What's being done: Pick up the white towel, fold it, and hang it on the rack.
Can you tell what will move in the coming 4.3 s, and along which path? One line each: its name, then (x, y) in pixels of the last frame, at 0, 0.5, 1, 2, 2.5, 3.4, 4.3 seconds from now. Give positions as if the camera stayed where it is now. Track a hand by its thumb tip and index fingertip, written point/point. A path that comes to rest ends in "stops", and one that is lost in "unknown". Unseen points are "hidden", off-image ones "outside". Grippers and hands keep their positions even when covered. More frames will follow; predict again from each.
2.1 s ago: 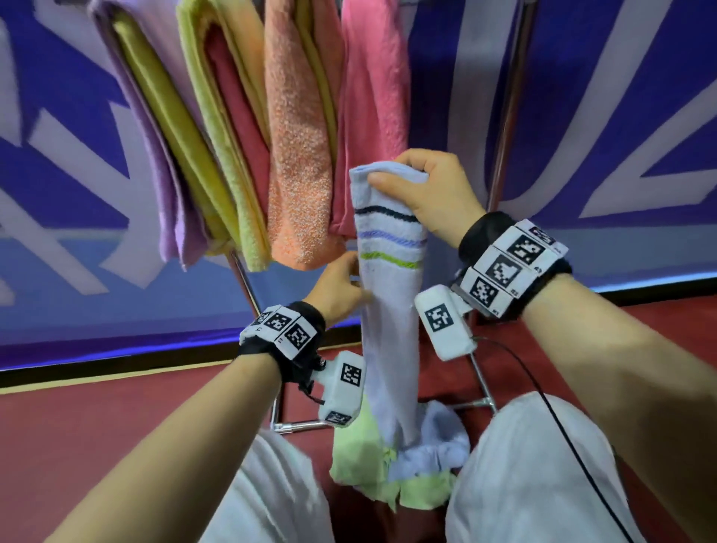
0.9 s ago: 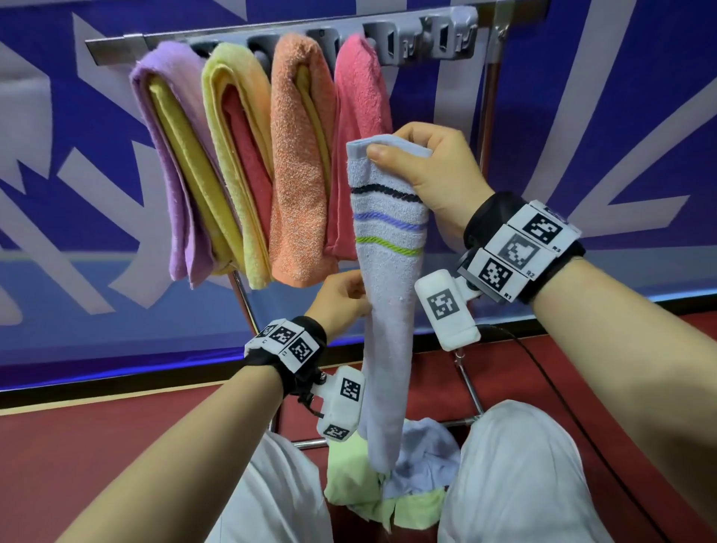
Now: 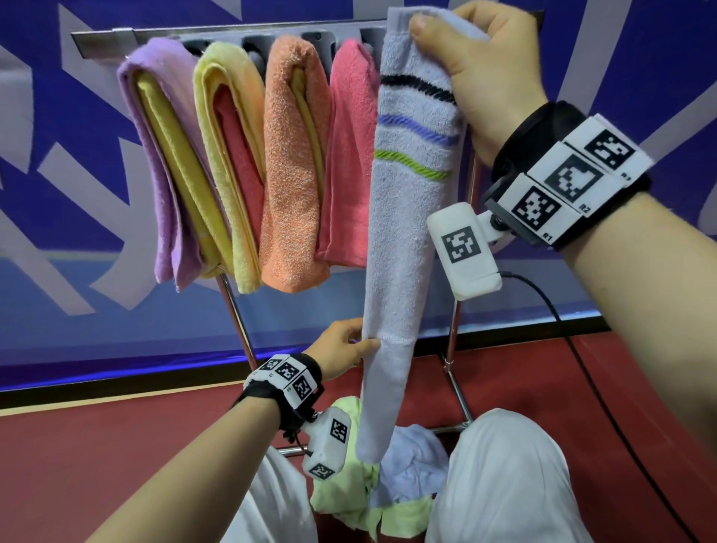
bluish-white striped towel: (399, 235) (398, 241) (397, 247) (348, 320) (364, 183) (342, 162) (354, 189)
left hand: (377, 339)/(385, 334) (376, 351)/(387, 335) (380, 350)/(373, 336) (355, 251)/(345, 274) (340, 111)/(339, 130) (337, 13)/(324, 28) (349, 50)/(351, 37)
right hand: (408, 26)/(426, 45) (396, 33)/(418, 51) (407, 47)/(429, 67) (336, 244)/(339, 280) (376, 115)/(378, 129) (369, 18)/(380, 48) (383, 28)/(382, 57)

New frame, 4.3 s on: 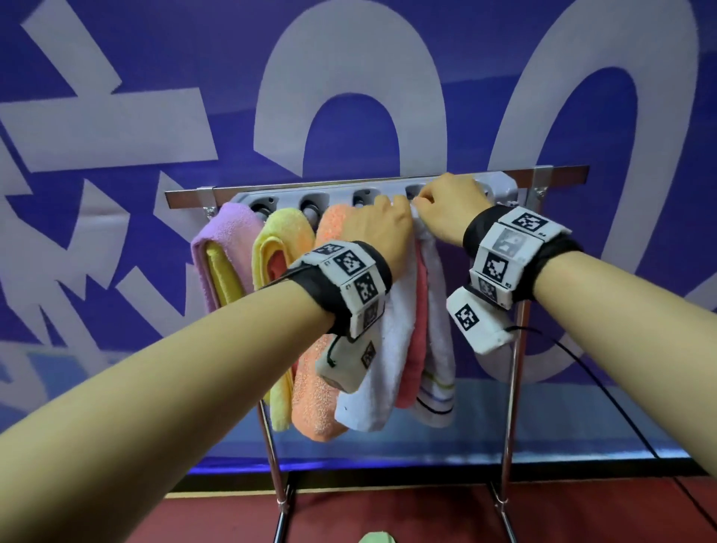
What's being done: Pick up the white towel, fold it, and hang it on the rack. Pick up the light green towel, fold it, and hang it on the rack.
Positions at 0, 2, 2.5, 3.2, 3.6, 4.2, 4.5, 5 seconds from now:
bluish-white striped towel: (394, 308) hidden hidden (398, 378) stops
light green striped towel: (378, 537) hidden outside outside outside (374, 541) outside outside
left hand: (395, 221)/(397, 207) outside outside (348, 532)/(357, 527) (403, 535)/(402, 525) (368, 491)/(357, 510) (378, 488)/(371, 480) (340, 459)/(341, 467)

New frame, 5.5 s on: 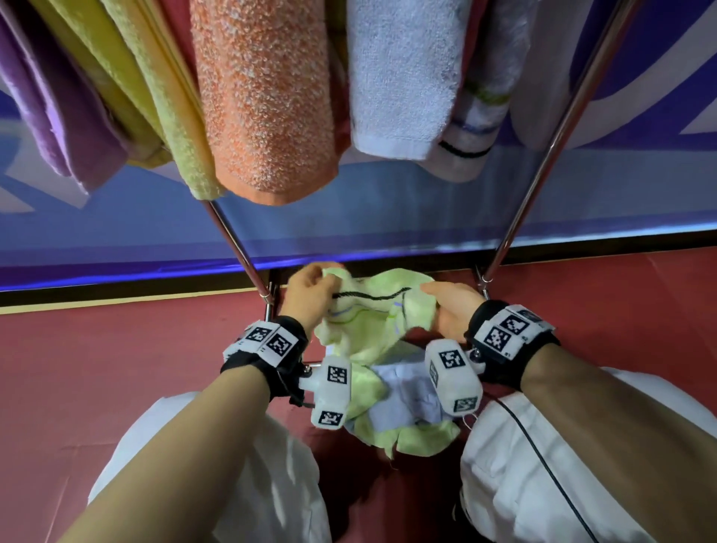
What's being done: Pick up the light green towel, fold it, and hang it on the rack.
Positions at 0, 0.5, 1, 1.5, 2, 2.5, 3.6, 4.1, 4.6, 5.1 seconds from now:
light green striped towel: (370, 319) (377, 328) (375, 335) (366, 329) (367, 322) (372, 336) (361, 349) (366, 346) (375, 323) (396, 336)
left hand: (330, 281)/(339, 271) (365, 303)/(374, 296) (376, 308)/(383, 298) (334, 279)/(348, 273) (330, 275)/(327, 272) (358, 306)/(349, 306) (367, 312)/(353, 307) (357, 312)/(359, 302) (369, 263)/(362, 266) (405, 229)/(403, 171)
right hand: (419, 290)/(412, 294) (406, 298)/(394, 289) (395, 298)/(384, 300) (428, 273)/(417, 272) (412, 263)/(423, 267) (382, 294)/(383, 303) (369, 308)/(360, 305) (368, 314)/(380, 312) (388, 265)/(393, 270) (410, 147)/(407, 155)

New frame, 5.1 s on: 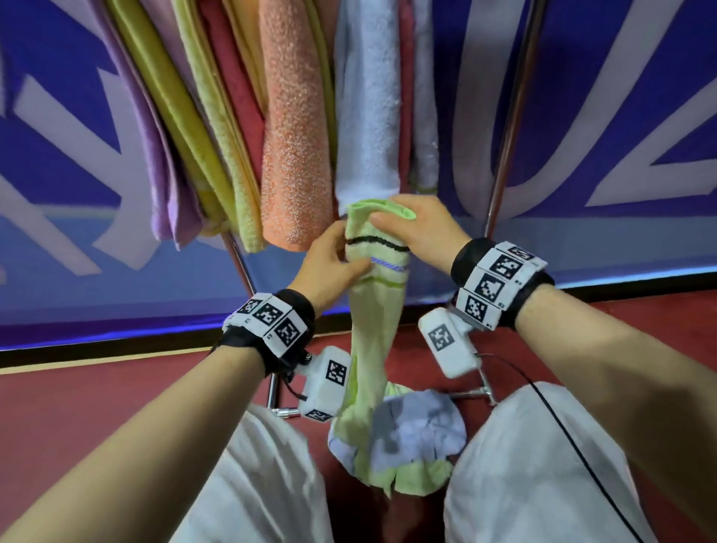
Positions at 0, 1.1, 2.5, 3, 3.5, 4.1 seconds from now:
light green striped towel: (372, 325) (389, 277) (390, 198) (403, 192) (362, 318) (396, 234)
left hand: (373, 260)/(372, 231) (380, 325)/(394, 303) (371, 316)/(363, 304) (354, 304)/(351, 321) (392, 234)/(371, 271) (398, 153)/(396, 189)
right hand: (373, 218)/(372, 222) (383, 79)/(373, 82) outside outside (387, 232)/(378, 255) (396, 148)/(379, 172)

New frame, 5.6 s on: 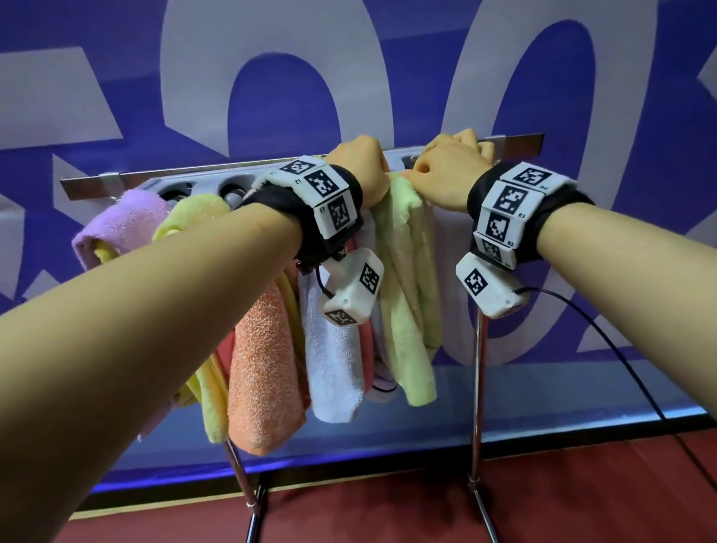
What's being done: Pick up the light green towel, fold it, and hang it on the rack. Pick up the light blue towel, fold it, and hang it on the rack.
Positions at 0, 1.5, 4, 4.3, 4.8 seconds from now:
light green striped towel: (408, 280) (397, 380) stops
light blue towel: outside outside outside (332, 542) outside
left hand: (390, 168)/(380, 167) (315, 455)/(322, 455) (298, 521)/(304, 522) (315, 520)/(317, 529) (325, 516)/(328, 537)
right hand: (396, 170)/(423, 198) (328, 446)/(326, 467) (375, 541)/outside (352, 494)/(346, 503) (331, 512)/(333, 518)

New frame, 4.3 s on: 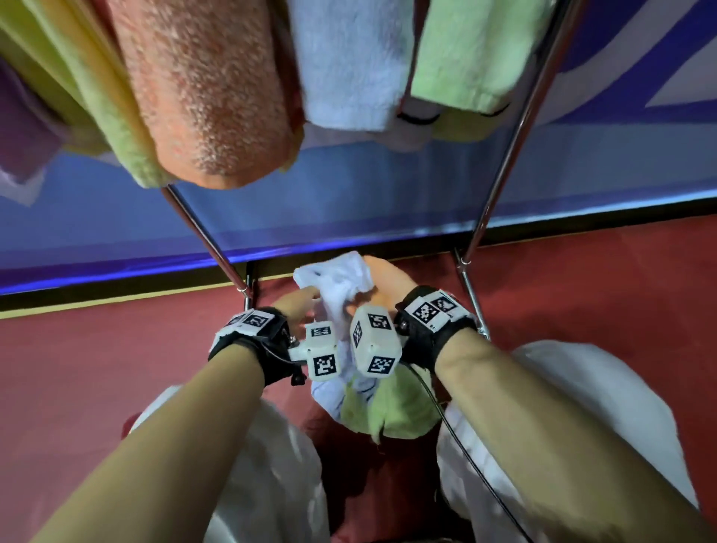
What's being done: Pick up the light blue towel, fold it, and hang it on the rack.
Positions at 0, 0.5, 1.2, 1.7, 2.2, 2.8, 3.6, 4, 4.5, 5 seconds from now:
light blue towel: (338, 308) (345, 328) (355, 298) (353, 333) (353, 324) (373, 277) (365, 333) (357, 343) stops
left hand: (315, 292)/(318, 299) (328, 284)/(332, 305) (342, 291)/(353, 304) (323, 275)/(323, 277) (327, 279)/(336, 274) (351, 313)/(346, 312) (342, 279)/(339, 299) (348, 306)/(358, 288) (352, 292)/(347, 293) (349, 297)/(347, 301)
right hand: (357, 266)/(351, 273) (341, 273)/(342, 282) (381, 208)/(359, 222) (378, 262)/(376, 244) (355, 267)/(350, 280) (388, 170)/(365, 196) (384, 275)/(384, 273) (376, 298)/(362, 284) (367, 292)/(360, 291) (351, 291)/(351, 287)

